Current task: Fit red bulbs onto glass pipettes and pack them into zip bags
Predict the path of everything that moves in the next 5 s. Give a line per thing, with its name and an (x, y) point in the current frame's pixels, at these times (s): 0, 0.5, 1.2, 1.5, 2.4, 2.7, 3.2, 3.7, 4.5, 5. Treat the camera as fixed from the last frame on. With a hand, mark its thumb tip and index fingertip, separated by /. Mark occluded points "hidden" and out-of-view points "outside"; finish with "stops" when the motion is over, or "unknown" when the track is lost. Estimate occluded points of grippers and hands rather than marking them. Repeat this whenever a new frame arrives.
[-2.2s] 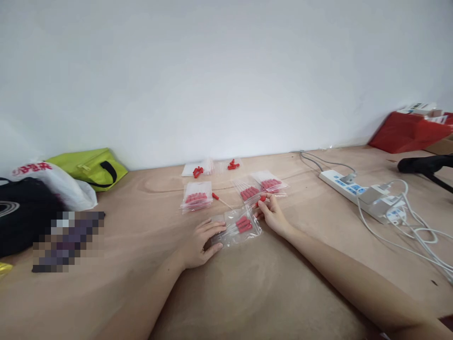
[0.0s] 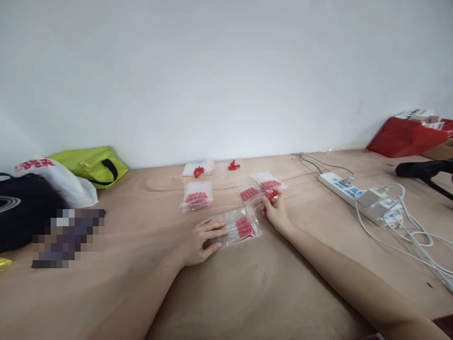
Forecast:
clear zip bag of red-bulb pipettes: (238, 228) (237, 227) (238, 225) (239, 230) (234, 214) (230, 212) (231, 207) stops
glass pipette with red bulb: (263, 200) (246, 213) hidden hidden hidden hidden hidden hidden hidden hidden
left hand: (219, 244)/(229, 233) (219, 243)/(229, 233) (219, 242)/(230, 232) (219, 248)/(231, 237) (233, 228)/(231, 217) (228, 227)/(230, 223) (226, 222)/(232, 216) (225, 225)/(228, 218) (222, 222)/(225, 223) (220, 220)/(222, 222)
right hand: (262, 196)/(271, 191) (250, 211)/(253, 205) (248, 212)/(246, 213) (252, 218)/(245, 212) (246, 224)/(243, 221) (240, 223)/(238, 220) (242, 216)/(240, 216) (242, 216)/(241, 215) (248, 217)/(241, 217) (247, 215)/(244, 219)

